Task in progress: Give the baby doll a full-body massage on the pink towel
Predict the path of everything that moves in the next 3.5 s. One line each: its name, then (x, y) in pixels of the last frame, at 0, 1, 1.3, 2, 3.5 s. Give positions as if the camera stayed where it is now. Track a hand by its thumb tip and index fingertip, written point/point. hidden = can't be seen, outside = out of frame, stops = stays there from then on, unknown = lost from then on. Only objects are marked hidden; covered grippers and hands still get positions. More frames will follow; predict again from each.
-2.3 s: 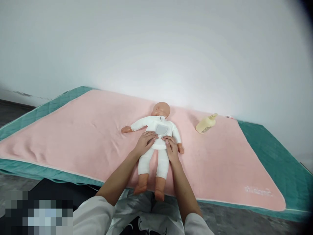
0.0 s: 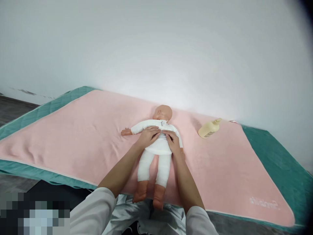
left hand: (159, 134)/(163, 133) (159, 134)/(163, 129) (159, 134)/(162, 130) (160, 135)/(163, 127) (149, 129)/(149, 133)
right hand: (167, 134)/(162, 133) (166, 135)/(162, 129) (166, 135)/(162, 129) (165, 135)/(164, 126) (167, 135)/(165, 128)

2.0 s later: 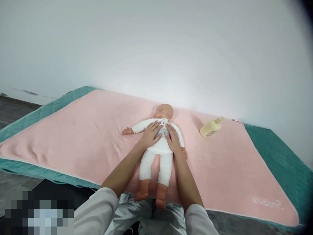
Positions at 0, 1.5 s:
left hand: (161, 134)/(164, 126) (150, 128)/(150, 132)

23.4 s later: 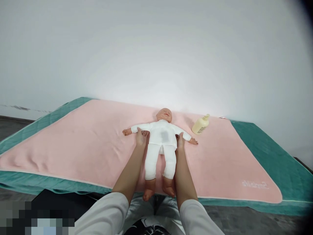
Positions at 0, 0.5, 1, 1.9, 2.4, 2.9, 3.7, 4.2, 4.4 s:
left hand: (138, 128)/(142, 129) (140, 126)/(142, 128) (141, 130)/(144, 130) (137, 121)/(140, 120) (162, 106)/(159, 106) (162, 109)/(161, 109) stops

